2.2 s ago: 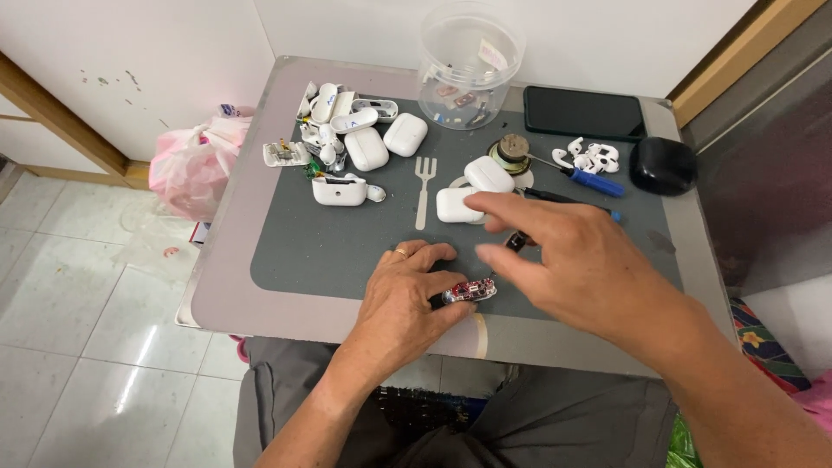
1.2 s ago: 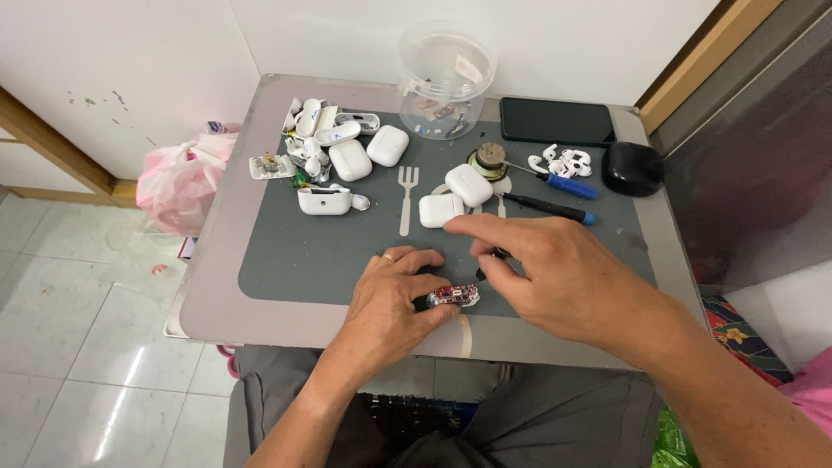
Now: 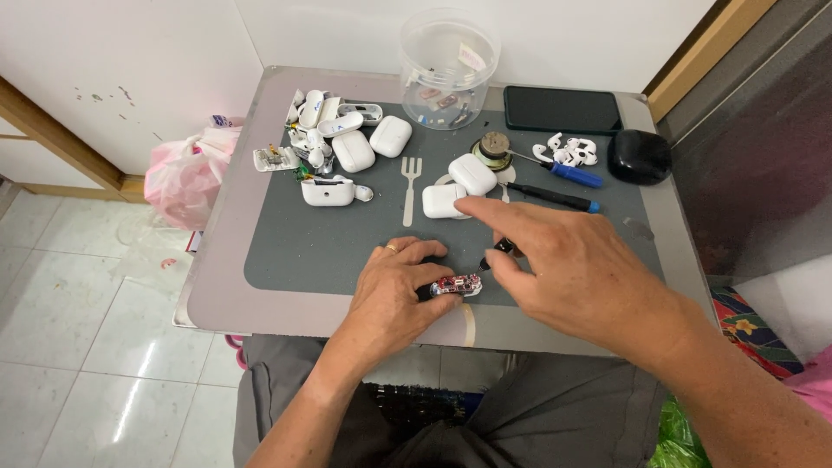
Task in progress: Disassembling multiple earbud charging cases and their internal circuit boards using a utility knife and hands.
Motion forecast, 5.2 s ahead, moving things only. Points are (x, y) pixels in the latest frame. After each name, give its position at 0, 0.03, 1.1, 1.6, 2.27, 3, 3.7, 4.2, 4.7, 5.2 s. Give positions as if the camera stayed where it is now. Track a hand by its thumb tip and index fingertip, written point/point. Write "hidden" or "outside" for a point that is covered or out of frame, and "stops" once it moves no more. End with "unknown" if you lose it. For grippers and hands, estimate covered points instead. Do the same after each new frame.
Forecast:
right hand: (501, 254)/(461, 199) (496, 252)/(465, 201) (478, 257)/(463, 197) (500, 250)/(461, 201) (483, 257)/(452, 208) (478, 252)/(450, 202) (477, 247)/(465, 213) (479, 261)/(466, 205) (485, 267)/(464, 206) (507, 264)/(460, 214)

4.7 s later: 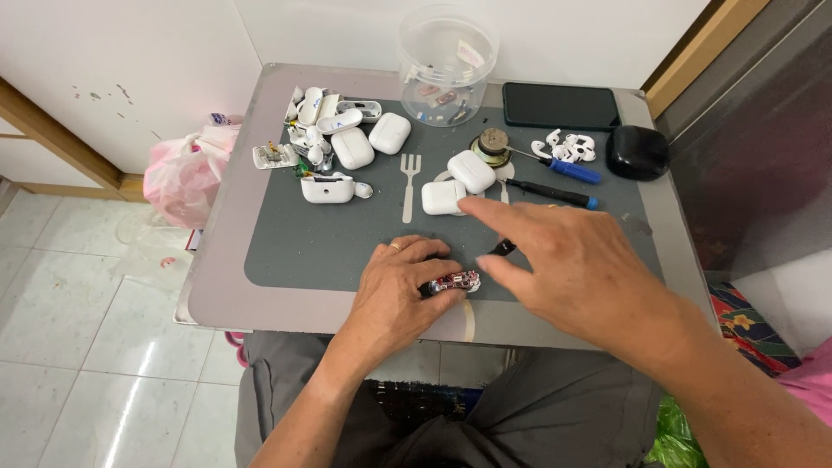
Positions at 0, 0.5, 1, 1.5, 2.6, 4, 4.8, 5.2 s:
black precision screwdriver: (503, 248) (502, 254) (498, 258) (537, 252) (545, 264) (473, 276) (469, 269) (465, 268)
left hand: (460, 292)/(462, 273) (464, 293)/(461, 265) (459, 285)/(460, 267) (407, 245)/(416, 236) (437, 140)/(418, 154) (434, 295)/(436, 281) stops
right hand: (487, 262)/(465, 200) (509, 258)/(462, 209) (498, 267)/(462, 212) (552, 247)/(558, 213) (563, 258)/(572, 224) (477, 266)/(479, 230) (465, 253)/(462, 213) (463, 253)/(458, 215)

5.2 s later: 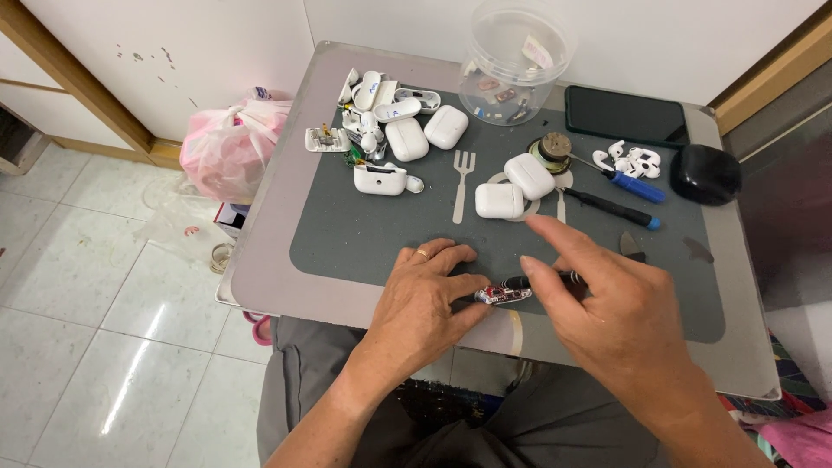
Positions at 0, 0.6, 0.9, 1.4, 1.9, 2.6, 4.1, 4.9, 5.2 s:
black precision screwdriver: (533, 281) hidden hidden hidden (506, 272) (502, 273) (507, 268) hidden hidden
right hand: (531, 265)/(532, 224) (493, 252)/(479, 234) (501, 275)/(455, 225) (492, 263)/(481, 227) (512, 276)/(455, 232) (495, 248)/(483, 226) (509, 273)/(463, 238) (500, 252)/(476, 230) (492, 245)/(485, 235)

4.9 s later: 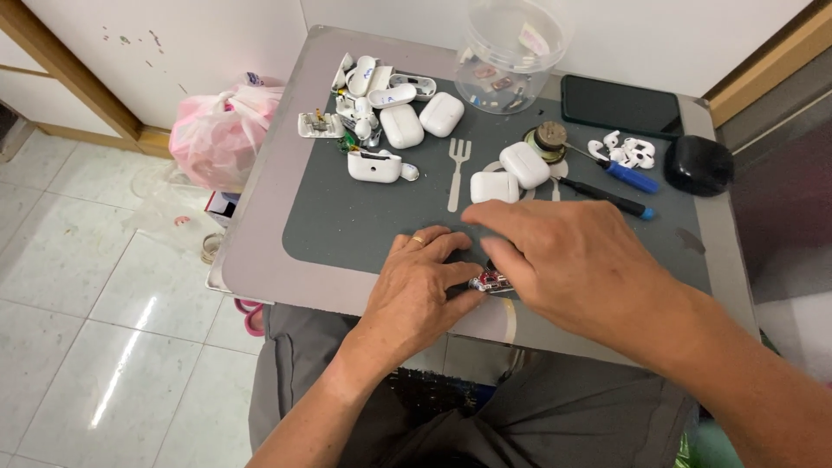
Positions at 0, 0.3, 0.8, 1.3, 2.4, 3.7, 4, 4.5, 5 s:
black precision screwdriver: hidden hidden (507, 248) (499, 259) hidden (563, 253) (598, 255) (573, 269) (584, 270)
red circuit board: (491, 279) (493, 280) (489, 281) (487, 281) (491, 281) (508, 281) stops
white inner frame of charging case: (491, 286) (492, 287) (489, 287) (487, 288) (492, 288) (509, 287) (509, 290) (503, 291) (502, 290)
left hand: (482, 290)/(482, 276) (482, 292)/(482, 276) (480, 288)/(482, 278) (480, 288)/(481, 277) (483, 292)/(479, 281) (485, 286)/(488, 265) (492, 276)/(496, 280) stops
right hand: (496, 239)/(472, 217) (488, 232)/(481, 222) (495, 264)/(462, 207) (505, 267)/(451, 212) (492, 236)/(477, 233) (556, 250)/(537, 196) (603, 267)/(611, 228) (581, 278)/(583, 256) (508, 293)/(505, 257)

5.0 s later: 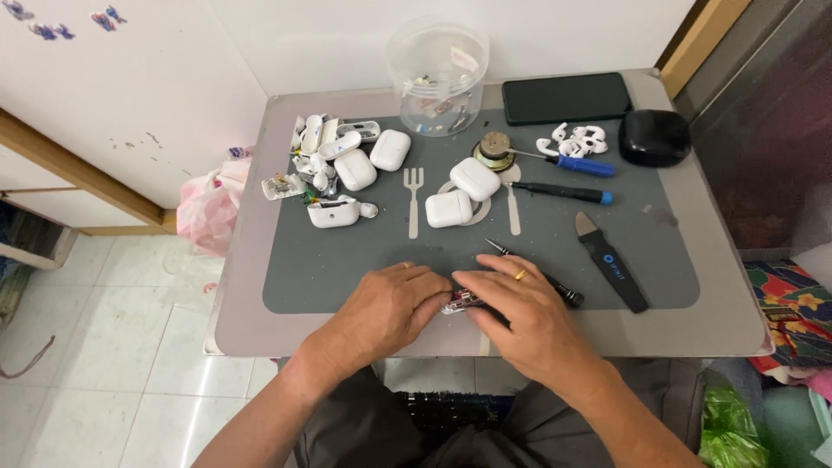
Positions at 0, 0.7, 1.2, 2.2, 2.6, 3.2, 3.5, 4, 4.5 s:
red circuit board: (463, 299) (470, 299) (469, 298) (485, 291) (468, 293) (469, 304) stops
white inner frame of charging case: (462, 306) (470, 305) (467, 302) (483, 296) (468, 298) (470, 307) stops
left hand: (447, 295)/(447, 294) (445, 289)/(433, 303) (483, 142)/(460, 163) unknown
right hand: (472, 306)/(459, 274) (472, 310)/(460, 268) (473, 305)/(467, 269) (488, 302)/(485, 264) (478, 309)/(480, 268) (496, 321)/(498, 275) (475, 313)/(466, 288) stops

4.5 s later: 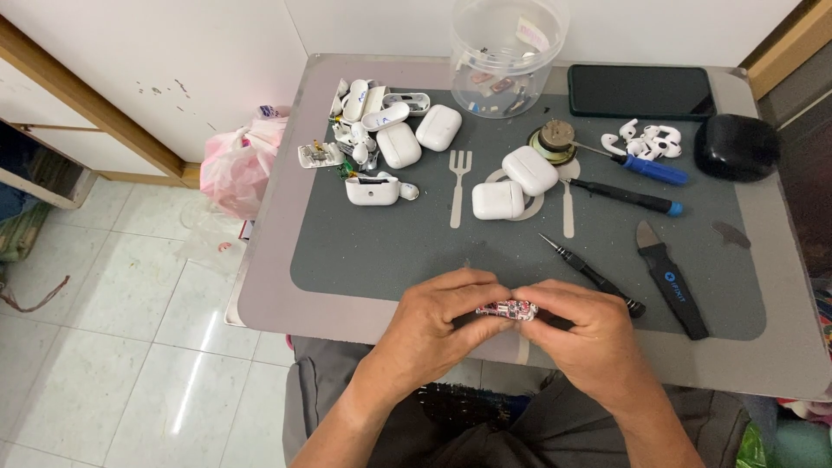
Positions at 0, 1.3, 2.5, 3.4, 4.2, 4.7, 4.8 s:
red circuit board: (508, 309) (491, 267) (489, 267) (497, 278) (451, 176) (422, 112) (422, 112)
white inner frame of charging case: (510, 313) (515, 297) (518, 277) (506, 271) (526, 282) stops
left hand: (512, 323)/(519, 297) (480, 260)/(499, 276) (480, 284)/(482, 258) (480, 282)/(494, 267) (406, 158)/(410, 149) (509, 301)/(527, 250) (508, 300)/(523, 256)
right hand: (513, 318)/(509, 293) (520, 313)/(514, 288) (508, 295)/(517, 259) (508, 289)/(506, 272) (578, 279)/(567, 266) (562, 282)/(555, 266) (547, 290)/(544, 266)

